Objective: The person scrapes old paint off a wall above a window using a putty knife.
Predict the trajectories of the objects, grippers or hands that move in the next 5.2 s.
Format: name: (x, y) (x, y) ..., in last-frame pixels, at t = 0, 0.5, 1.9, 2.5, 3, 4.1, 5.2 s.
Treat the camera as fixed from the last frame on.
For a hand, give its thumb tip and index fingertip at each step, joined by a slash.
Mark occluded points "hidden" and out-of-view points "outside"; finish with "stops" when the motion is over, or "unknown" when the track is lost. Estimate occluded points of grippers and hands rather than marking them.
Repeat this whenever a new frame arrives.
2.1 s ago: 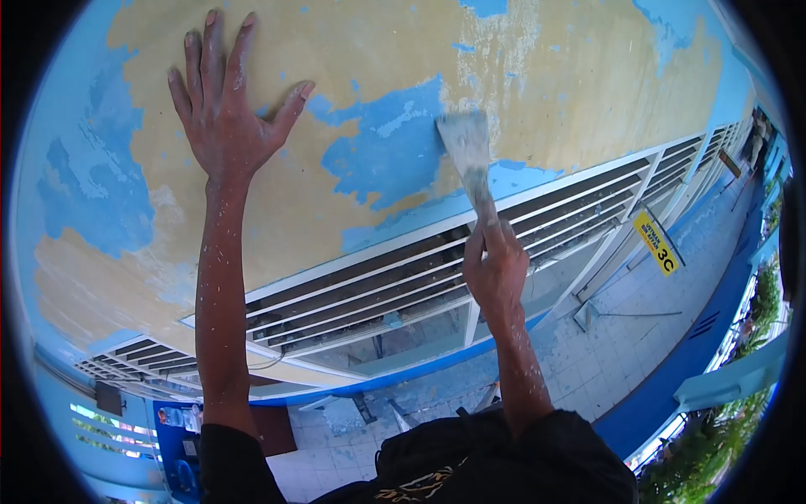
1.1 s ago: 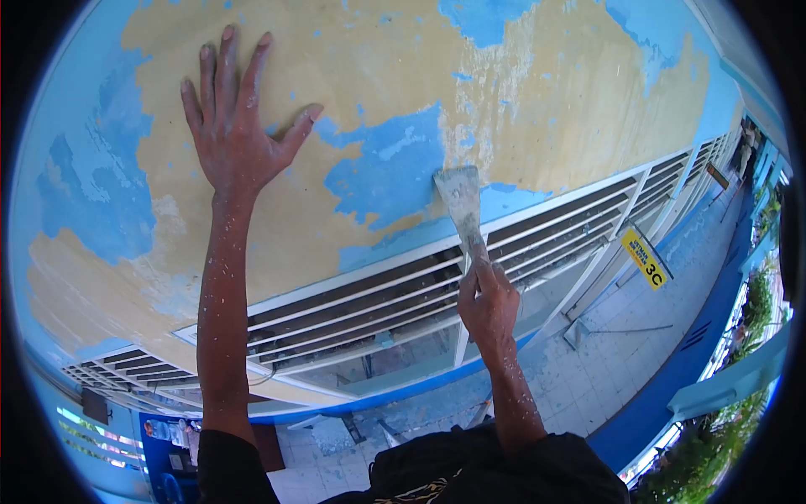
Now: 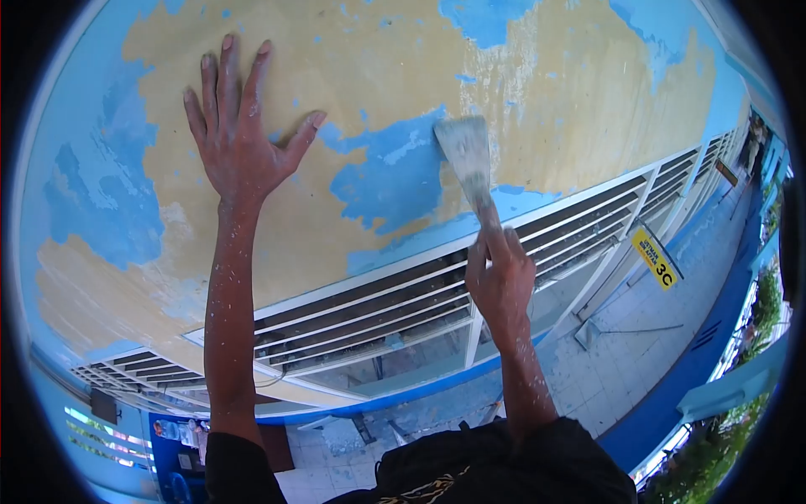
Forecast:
metal putty knife: (475, 183) (469, 189) (475, 174) (467, 185) (435, 177) (391, 209) (324, 208)
right hand: (481, 249)/(485, 214) (481, 252)/(482, 214) (505, 229)/(494, 193) (498, 235)/(485, 199) (480, 237)/(460, 197) (423, 265)/(401, 219) (351, 263)/(346, 224)

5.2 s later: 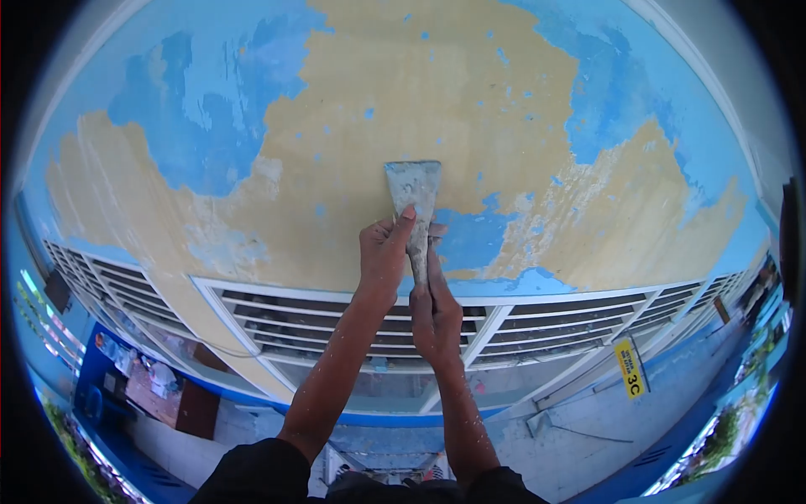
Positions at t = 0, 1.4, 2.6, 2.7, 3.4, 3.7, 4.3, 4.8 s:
metal putty knife: (417, 233) (452, 288) (467, 288) (471, 274) (461, 288) (465, 288) (471, 273) (462, 286)
left hand: (412, 213)/(428, 226) (434, 303)/(448, 318) (452, 304)/(458, 324) (454, 297)/(461, 316) (448, 301)/(459, 327) (453, 301)/(462, 325) (463, 291)/(467, 311) (459, 294)/(464, 315)
right hand: (422, 285)/(430, 253) (449, 328)/(440, 317) (464, 329)/(448, 326) (467, 324)/(449, 325) (463, 329)/(448, 323) (465, 334)/(450, 326) (466, 324)/(454, 315) (468, 322)/(458, 313)

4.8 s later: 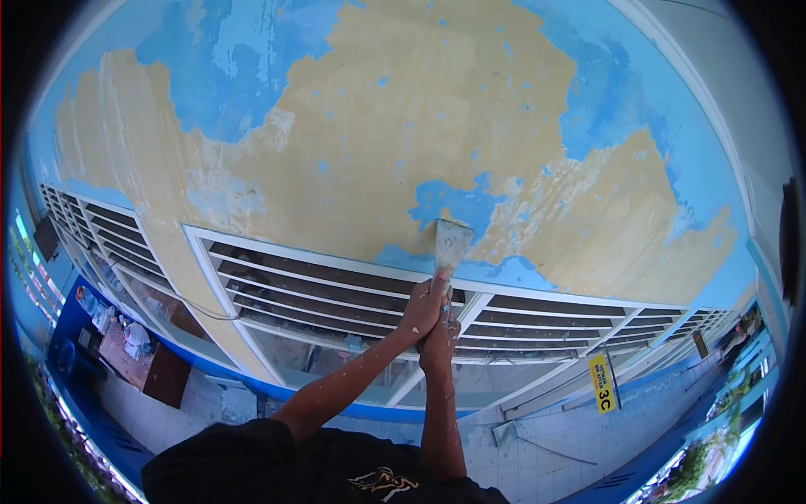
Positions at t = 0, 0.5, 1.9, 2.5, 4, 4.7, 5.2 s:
metal putty knife: (446, 263) (458, 242) (454, 252) (463, 243) (471, 240) (469, 255) (475, 246)
left hand: (442, 268)/(444, 292) (448, 249)/(450, 276) (450, 251)/(454, 278) (462, 245)/(458, 272) (466, 252)/(463, 275) (464, 256)/(464, 283) (470, 249)/(469, 276)
right hand: (448, 299)/(439, 291) (452, 288)/(439, 277) (453, 292)/(442, 282) (467, 282)/(450, 274) (465, 290)/(451, 281) (470, 296)/(460, 285) (478, 288)/(470, 276)

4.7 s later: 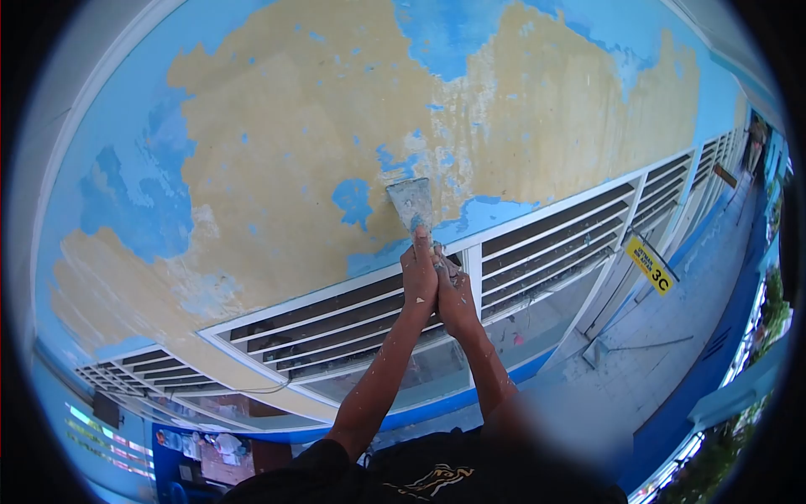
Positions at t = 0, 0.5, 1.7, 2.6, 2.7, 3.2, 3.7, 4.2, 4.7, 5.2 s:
metal putty knife: (419, 226) (417, 216) (411, 213) (400, 182) (400, 181) (385, 202) (423, 209) (426, 210) (425, 193) (432, 185)
left hand: (415, 229)/(433, 253) (413, 221)/(432, 245) (407, 212)/(425, 238) (397, 192)/(416, 215) (397, 189)/(416, 212) (378, 199)/(399, 223) (419, 211)/(430, 235) (425, 209)/(439, 232) (426, 201)/(441, 226) (434, 178)/(449, 206)
right hand: (437, 264)/(430, 257) (436, 254)/(431, 245) (431, 248)/(425, 240) (422, 229)/(412, 224) (420, 232)/(410, 230) (405, 233)/(399, 221) (438, 247)/(427, 242) (444, 246)/(433, 246) (447, 238)/(436, 235) (455, 216)/(440, 212)

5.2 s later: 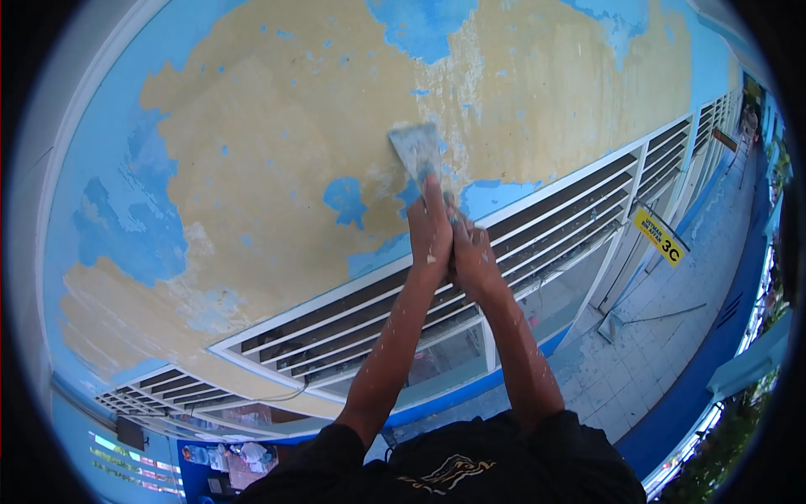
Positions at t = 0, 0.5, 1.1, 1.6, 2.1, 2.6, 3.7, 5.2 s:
metal putty knife: (426, 175) (434, 132) (429, 159) (431, 243) (427, 248) (427, 233) (425, 208) (426, 247)
left hand: (427, 168)/(446, 195) (438, 136)/(454, 169) (428, 151)/(447, 175) (431, 244)/(443, 258) (425, 250)/(441, 272) (429, 241)/(443, 265) (426, 213)/(440, 241) (426, 253)/(441, 276)
right hand: (453, 205)/(438, 202) (463, 175)/(441, 178) (458, 189)/(438, 193) (450, 269)/(440, 265) (445, 281)/(436, 275) (449, 275)/(437, 280) (446, 254)/(432, 263) (445, 279)/(435, 284)

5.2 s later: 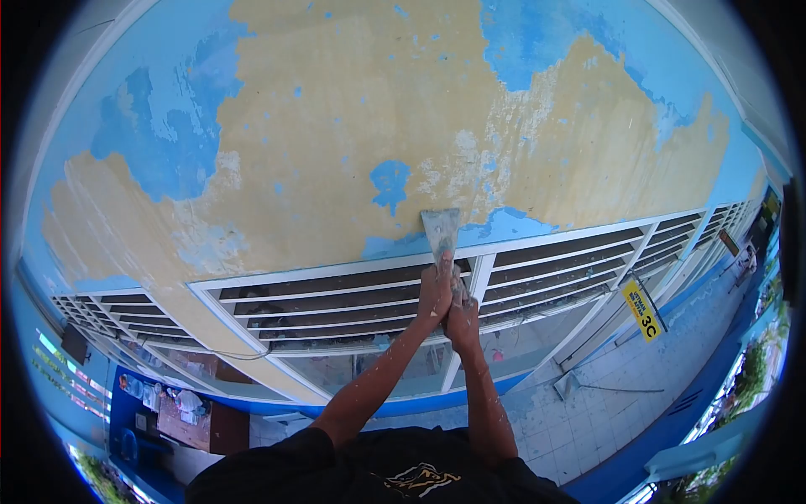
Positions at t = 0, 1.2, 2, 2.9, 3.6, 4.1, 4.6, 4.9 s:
metal putty knife: (443, 252) (461, 227) (472, 255) (488, 213) (410, 224) (420, 231) (404, 247) (397, 212)
left hand: (441, 257)/(447, 283) (463, 239)/(463, 263) (473, 257)/(471, 285) (496, 212)/(489, 241) (409, 233)/(426, 237) (426, 241)/(428, 243) (405, 246)/(418, 256) (397, 221)/(410, 235)
right hand: (454, 286)/(440, 288) (464, 275)/(450, 279) (481, 289)/(464, 297) (496, 249)/(480, 257) (420, 268)/(413, 262) (427, 273)/(427, 256) (412, 285)/(416, 263) (407, 273)/(409, 260)

